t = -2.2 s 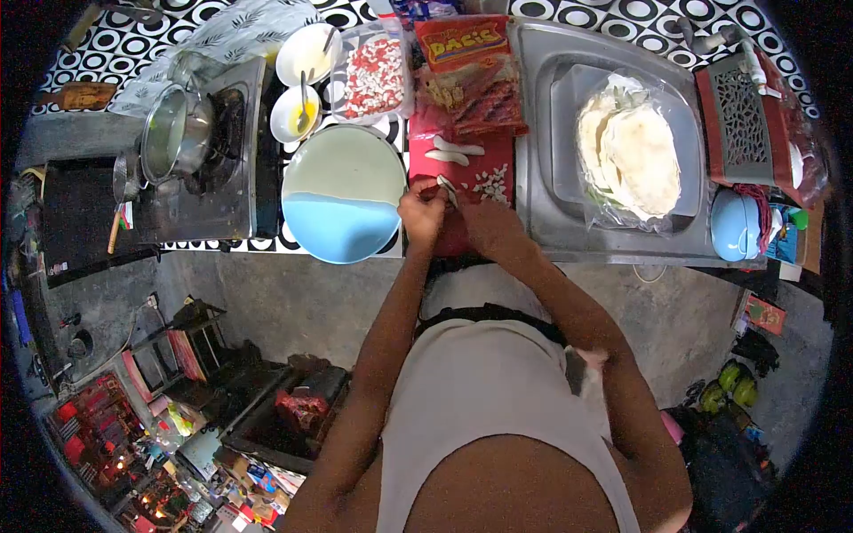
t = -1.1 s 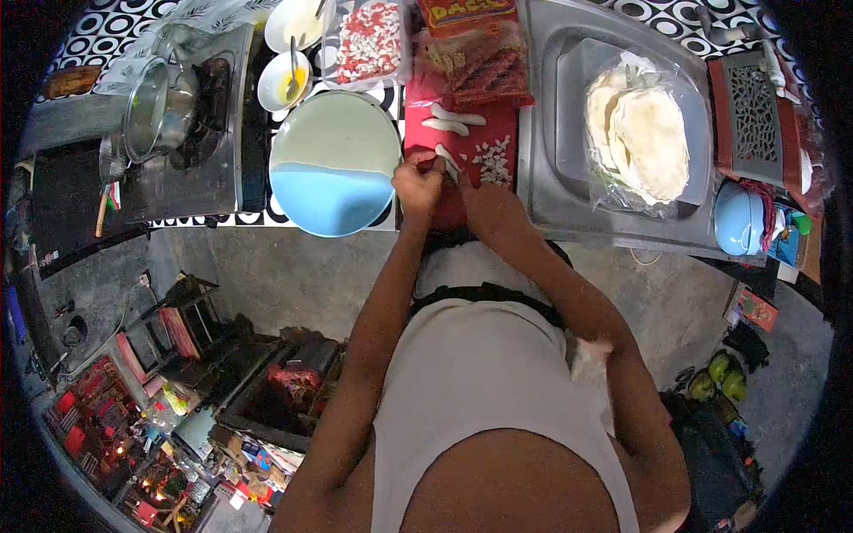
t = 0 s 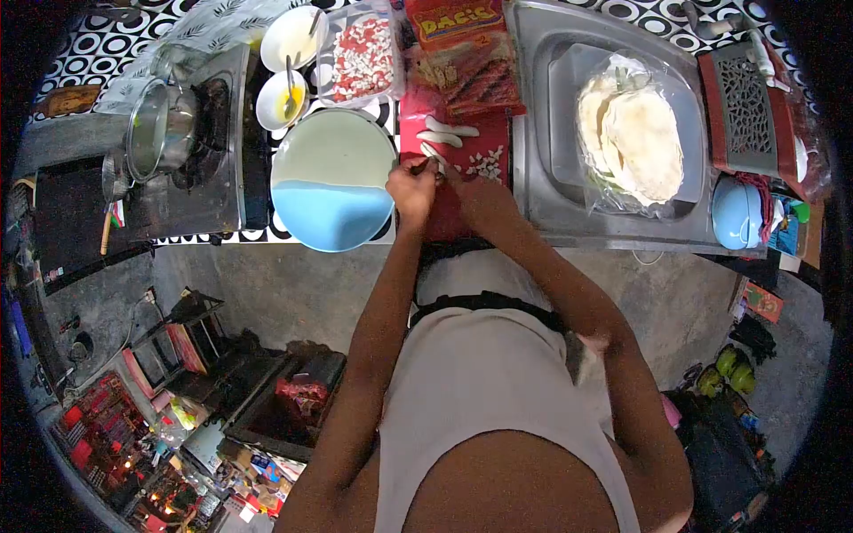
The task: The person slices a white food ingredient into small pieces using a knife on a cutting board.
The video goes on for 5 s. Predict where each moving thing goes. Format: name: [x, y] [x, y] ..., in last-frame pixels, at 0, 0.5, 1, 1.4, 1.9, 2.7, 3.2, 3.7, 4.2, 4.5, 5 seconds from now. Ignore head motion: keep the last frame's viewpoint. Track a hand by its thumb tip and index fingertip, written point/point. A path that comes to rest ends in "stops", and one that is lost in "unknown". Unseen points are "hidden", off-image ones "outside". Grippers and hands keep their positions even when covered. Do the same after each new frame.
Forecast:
small kitchen knife: [444, 173] [447, 172] [450, 175] [452, 178] [454, 177] [463, 187] [466, 208] [463, 213] [470, 212] [472, 213] [479, 220]
long white food piece: [435, 156] [436, 155] [439, 157] [439, 158] [440, 158] [441, 159] [448, 179] stops
left hand: [433, 162]/[427, 161] [433, 162]/[423, 162] [437, 161]/[427, 161] [436, 162]/[426, 161] [441, 165]/[430, 162] [441, 162]/[430, 160] [449, 187]/[438, 180] stops
right hand: [465, 195]/[453, 165] [469, 198]/[459, 169] [474, 200]/[465, 173] [468, 210]/[465, 181] [473, 206]/[471, 184] [477, 221]/[481, 189] [482, 238]/[488, 222] [475, 235]/[481, 234] [477, 238]/[485, 239] [484, 238]/[492, 241] [499, 259]/[506, 259]

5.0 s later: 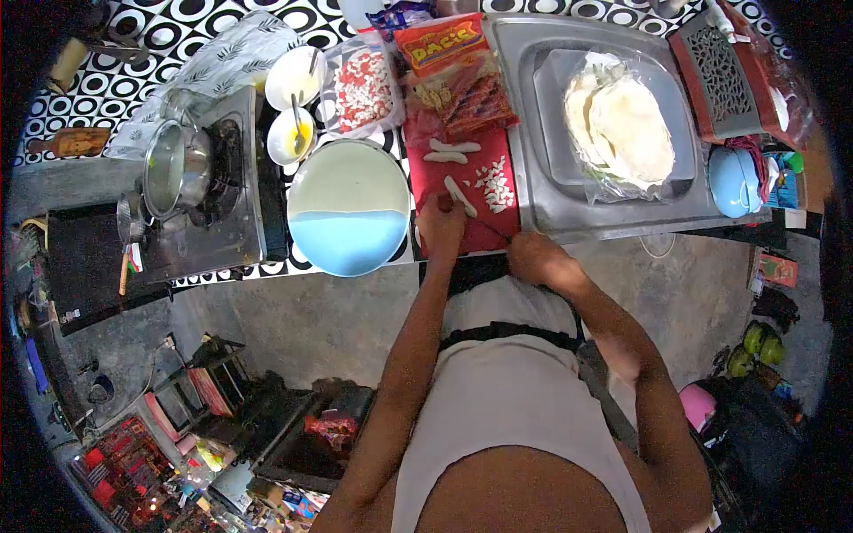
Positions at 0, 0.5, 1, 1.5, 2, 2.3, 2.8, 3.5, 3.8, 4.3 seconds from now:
small kitchen knife: [490, 228] [486, 208] [480, 206] [486, 201] [485, 203] [483, 205] [483, 200] [472, 197] stops
right hand: [514, 262]/[521, 262] [504, 227]/[510, 224] [494, 228]/[503, 229] [498, 218]/[509, 225] [497, 223]/[509, 225] [497, 221]/[506, 223] [498, 216]/[506, 217] [488, 220]/[492, 214] [485, 210]/[493, 207] [490, 227]/[493, 222]

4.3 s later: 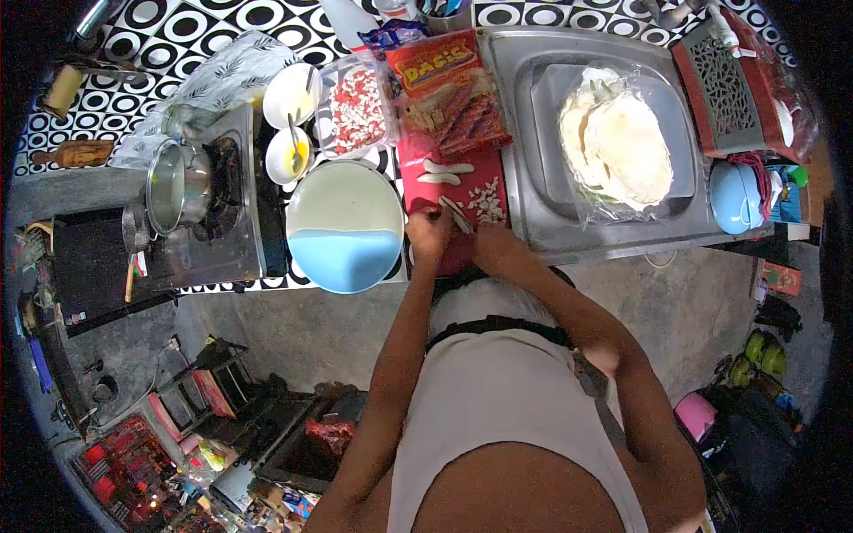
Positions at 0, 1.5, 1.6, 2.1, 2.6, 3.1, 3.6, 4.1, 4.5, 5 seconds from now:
small kitchen knife: [464, 221] [480, 220] [481, 218] [469, 224] [467, 230] [469, 227] [474, 226] [474, 226] [475, 226] [488, 235]
long white food piece: [453, 213] [436, 204] [443, 208] stops
left hand: [448, 207]/[440, 213] [439, 221]/[434, 212] [441, 234]/[439, 222] [441, 215]/[432, 207] [441, 212]/[429, 214] [440, 215]/[428, 210] [447, 225]/[445, 211] stops
right hand: [481, 250]/[485, 244] [489, 237]/[500, 235] [491, 233]/[502, 231] [483, 240]/[488, 232] [481, 245]/[488, 239] [484, 238]/[493, 239] [493, 236]/[502, 236] [498, 239]/[505, 233] [491, 239]/[500, 238] [508, 249]/[518, 247]

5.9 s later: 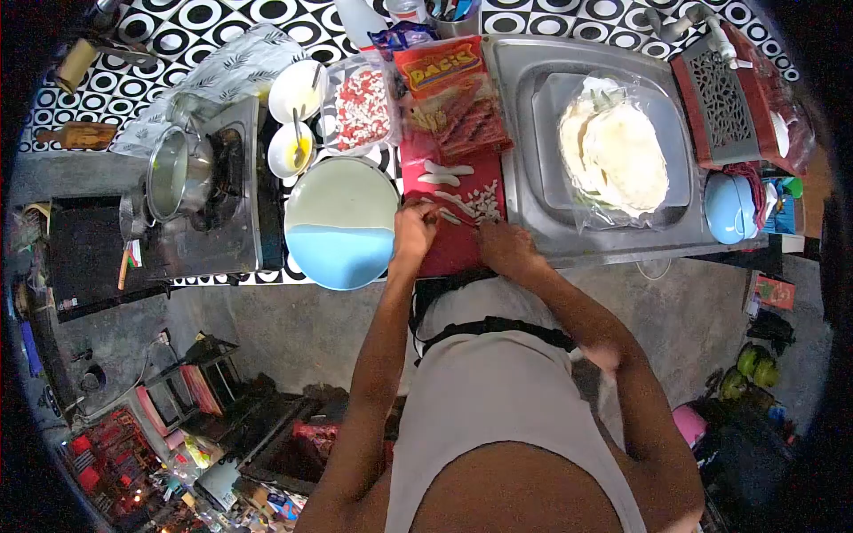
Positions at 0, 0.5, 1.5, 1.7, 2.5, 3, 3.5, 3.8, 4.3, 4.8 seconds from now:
small kitchen knife: [467, 224] [468, 223] [475, 226] [468, 223] [468, 221] [469, 222] [474, 224] [476, 229] [493, 234] [469, 220]
right hand: [481, 237]/[492, 235] [481, 240]/[493, 238] [489, 238]/[503, 236] [481, 235]/[494, 235] [489, 242]/[495, 236] [490, 240]/[495, 236] [486, 237]/[496, 242] [497, 245]/[502, 247] [507, 248]/[521, 247] [479, 228]/[497, 233]

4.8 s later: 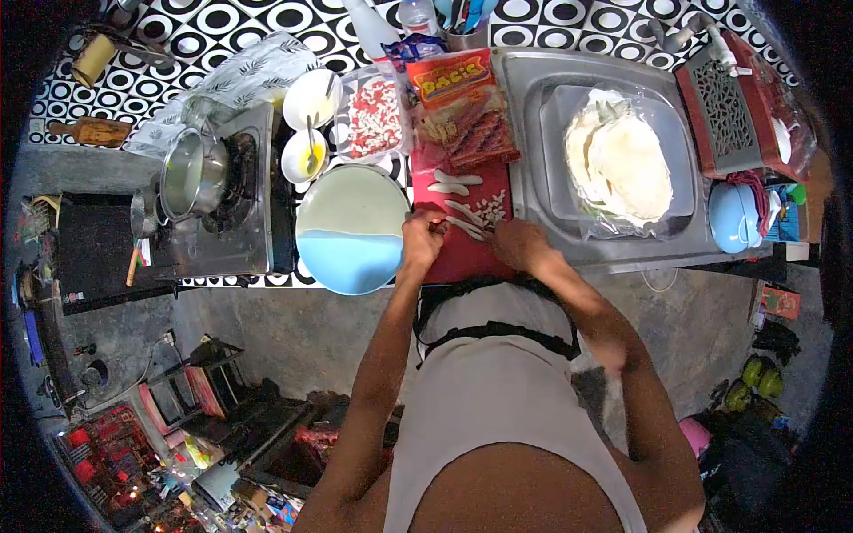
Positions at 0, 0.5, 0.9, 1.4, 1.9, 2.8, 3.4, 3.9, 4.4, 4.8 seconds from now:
small kitchen knife: [477, 228] [474, 225] [472, 222] [473, 228] [475, 229] [505, 246] [506, 232] [477, 232] stops
long white food piece: [465, 227] [464, 226] [464, 225] [466, 228] [467, 229] [460, 232] [446, 220] [450, 218] [454, 216] [448, 221]
left hand: [442, 226]/[442, 216] [442, 225]/[441, 217] [446, 223]/[440, 219] [452, 232]/[460, 216] [449, 230]/[462, 215] [442, 241]/[440, 233] [447, 240]/[436, 241] [448, 228]/[439, 227] [453, 229]/[445, 224] [427, 219]/[418, 216]
right hand: [487, 236]/[504, 241] [483, 237]/[497, 240] [478, 232]/[492, 236] [490, 241]/[494, 243] [498, 240]/[501, 244] [518, 261]/[532, 263] [520, 247]/[530, 249] [488, 243]/[499, 244] stops

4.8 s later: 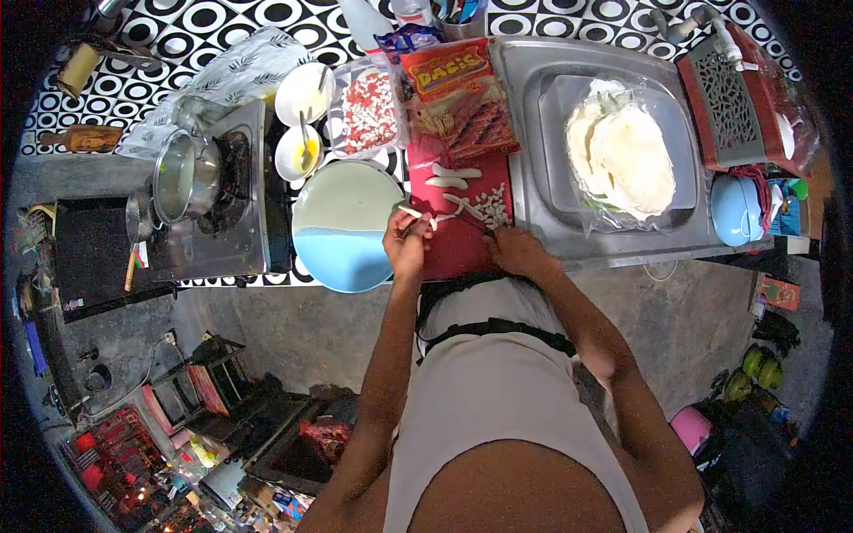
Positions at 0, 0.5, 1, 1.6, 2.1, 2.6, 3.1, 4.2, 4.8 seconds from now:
small kitchen knife: [476, 227] [476, 226] [483, 223] [489, 221] [487, 201] [500, 204] [492, 196] [513, 184] [522, 196]
thin white food strip: [461, 203] [461, 203] [461, 203] [461, 203] [461, 188] [464, 184] hidden hidden hidden
left hand: [425, 215]/[416, 212] [421, 225]/[409, 216] [452, 228]/[446, 214] [456, 225]/[452, 215] [446, 225]/[437, 216] [456, 222]/[450, 211] [461, 203]/[461, 187] [467, 200]/[472, 181] [461, 190]/[455, 182]
right hand: [488, 242]/[501, 242] [486, 239]/[499, 241] [491, 234]/[502, 235] [500, 234]/[512, 236] [495, 217]/[511, 217] [506, 218]/[518, 217] [495, 210]/[508, 220] [519, 186]/[530, 195] [525, 202]/[532, 203]

